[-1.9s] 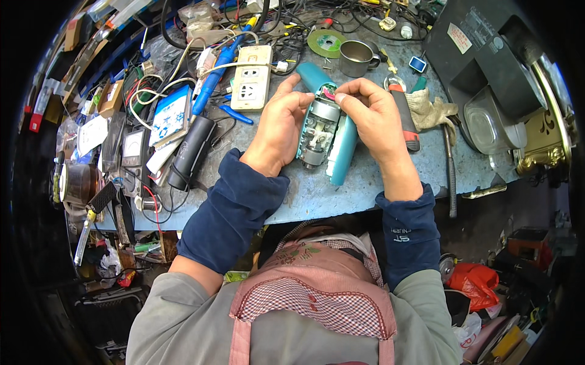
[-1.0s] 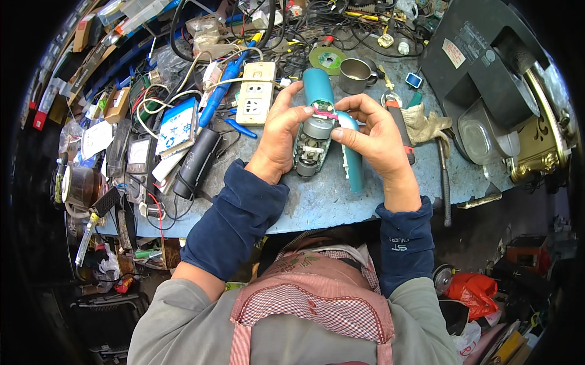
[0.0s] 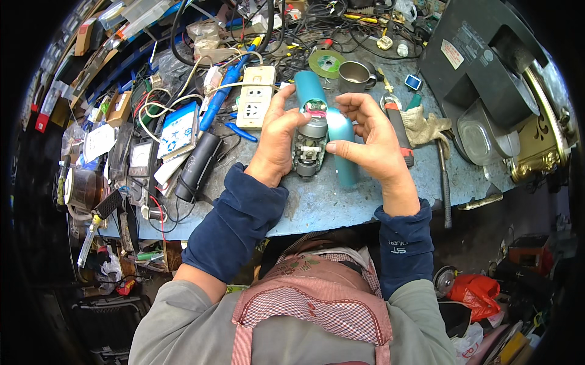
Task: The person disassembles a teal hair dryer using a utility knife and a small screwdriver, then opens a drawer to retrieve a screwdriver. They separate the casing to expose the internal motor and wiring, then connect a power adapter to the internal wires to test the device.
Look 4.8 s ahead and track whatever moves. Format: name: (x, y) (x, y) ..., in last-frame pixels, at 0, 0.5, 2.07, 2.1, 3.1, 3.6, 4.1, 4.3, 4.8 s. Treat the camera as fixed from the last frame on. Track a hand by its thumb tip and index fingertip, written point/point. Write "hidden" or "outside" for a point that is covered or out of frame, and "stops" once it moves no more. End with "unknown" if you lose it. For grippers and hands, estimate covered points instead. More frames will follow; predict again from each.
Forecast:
teal hair dryer body with exposed motor: (312, 126) (315, 127) (297, 143) stops
teal casing cover: (343, 151) (354, 147) (352, 169) stops
clear plastic tool case: (120, 151) (120, 151) (125, 134) (125, 132) hidden hidden (91, 83) (88, 90) (117, 129)
left hand: (304, 114)/(299, 88) (314, 119)/(301, 91) (128, 147)/(122, 148) (131, 147)/(125, 149) (105, 145)/(100, 145) (107, 143)/(99, 145) (98, 88)/(92, 93) (100, 92)/(97, 89) (122, 147)/(111, 125)
right hand: (326, 148)/(337, 101) (349, 122)/(343, 102) (221, 250)/(220, 249) (221, 249)/(220, 247) (224, 254)/(222, 251) stops

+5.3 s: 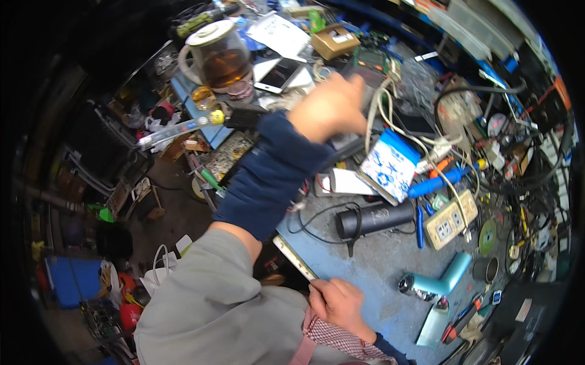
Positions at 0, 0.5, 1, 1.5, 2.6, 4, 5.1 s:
clear plastic tool case: (359, 91) (363, 88) (368, 91) (354, 105) stops
drinking glass of tea: (201, 92) (201, 92) (201, 92) (201, 92) (201, 92) (189, 98) (214, 100)
soldering iron stand with metal tray: (233, 151) (233, 151) (233, 151) (233, 151) (278, 156) (276, 164) (276, 164)
soldering iron with clear handle: (181, 129) (181, 129) (181, 129) (181, 129) (244, 135) stops
left hand: (355, 121)/(347, 87) (374, 122)/(357, 81) (391, 119)/(363, 81) (350, 72)/(328, 48) (288, 181)/(264, 146) (214, 112)/(198, 107) (262, 50)/(259, 48)
right hand: (311, 288)/(313, 282) (318, 285)/(319, 284) (319, 284)/(320, 281) (325, 278)/(325, 275) (316, 277)/(320, 274) (309, 279)/(314, 273) (310, 275)/(316, 277)

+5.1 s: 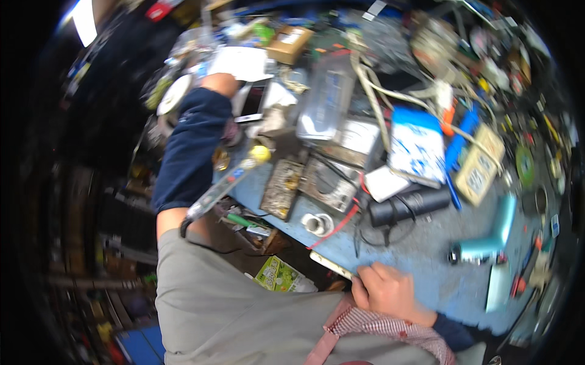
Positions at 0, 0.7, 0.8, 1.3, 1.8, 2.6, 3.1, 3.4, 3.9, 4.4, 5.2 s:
black power adapter with cable: hidden hidden hidden hidden hidden (76, 168) hidden (82, 349) outside (321, 266) (508, 357)
soldering iron stand with metal tray: (282, 187) (282, 187) (282, 187) (282, 187) (282, 187) (282, 187) (282, 187) (282, 187) (282, 187) (282, 187) (266, 176)
soldering iron with clear handle: (229, 182) (229, 182) (229, 182) (229, 182) (229, 182) (229, 182) (229, 182) (229, 182) (229, 182) (229, 182) (205, 177)
left hand: (231, 84)/(228, 83) (241, 66)/(238, 65) (240, 66)/(237, 64) (242, 70)/(238, 69) (209, 34)/(189, 35) (73, 158)/(75, 170) unknown
right hand: (356, 279)/(363, 279) (352, 280)/(361, 281) (352, 280)/(360, 280) (357, 276)/(366, 279) (357, 275)/(362, 269) (357, 271)/(363, 265) (360, 267)/(364, 257) (360, 265)/(362, 255) outside/(242, 285) (332, 271)/(307, 253) unknown

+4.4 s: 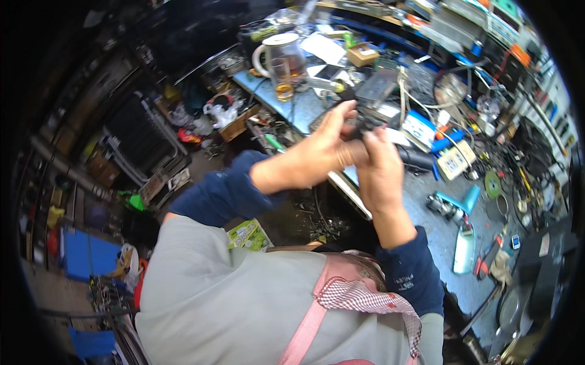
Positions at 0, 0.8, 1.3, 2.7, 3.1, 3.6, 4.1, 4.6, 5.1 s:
black power adapter with cable: (367, 126) (488, 195) (521, 257) (480, 256) (469, 255) (464, 255) stops
soldering iron with clear handle: (322, 84) (281, 91) (310, 81) (310, 81) (310, 81) (310, 81) (310, 81) (305, 74) (296, 81)
left hand: (355, 154)/(349, 104) (261, 109)/(242, 97) (290, 138)/(289, 108) (309, 115)/(311, 107) (309, 108)/(307, 103) (301, 124)/(300, 120) (295, 120)/(292, 120) (321, 129)/(309, 100) (318, 125)/(304, 99)
right hand: (371, 132)/(358, 124) (503, 213)/(487, 164) (518, 273)/(524, 233) (484, 269)/(482, 233) (477, 267)/(472, 237) (473, 267)/(466, 238) (467, 270)/(460, 244) (467, 270)/(460, 243) (470, 267)/(462, 236)

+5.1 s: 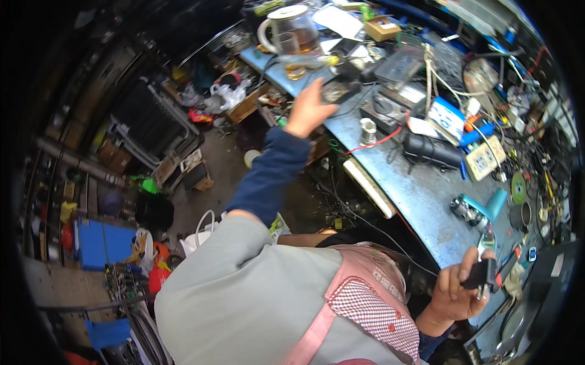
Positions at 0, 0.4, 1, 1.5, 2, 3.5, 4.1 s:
black power adapter with cable: (480, 275) (505, 305) hidden hidden (454, 276) (431, 326) (447, 361)
left hand: (335, 108)/(318, 79) (285, 146)/(285, 137) (306, 168)/(306, 158) (151, 133)/(178, 143) (385, 205)/(379, 201) (418, 270)/(423, 269) (431, 264)/(435, 266)
right hand: (486, 292)/(484, 254) (500, 321)/(514, 282) unknown

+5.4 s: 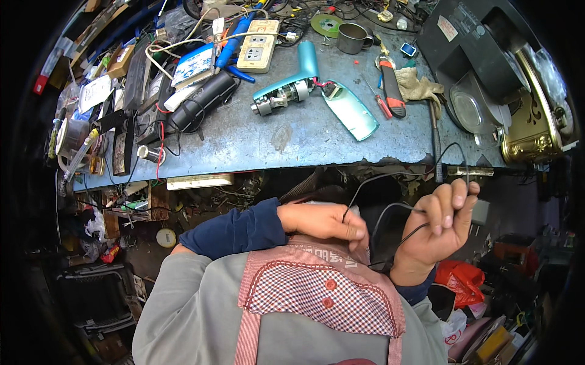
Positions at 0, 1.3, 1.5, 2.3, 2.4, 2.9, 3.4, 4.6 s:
black power adapter with cable: (478, 212) (403, 203) (368, 229) (402, 211) (360, 221) (345, 240) (333, 231) (325, 205)
left hand: (364, 227)/(365, 241) (328, 214)/(322, 208) (337, 202)/(321, 216) (176, 159)/(186, 157) (192, 182)/(208, 178) (328, 237)/(329, 207) (328, 220)/(330, 209) (301, 202)/(303, 199)
right hand: (473, 198)/(473, 185) (379, 205)/(387, 199) (344, 227)/(353, 206) (391, 219)/(389, 209) (354, 228)/(352, 216) (340, 240)/(333, 227) (326, 229)/(321, 213) (304, 220)/(310, 207)

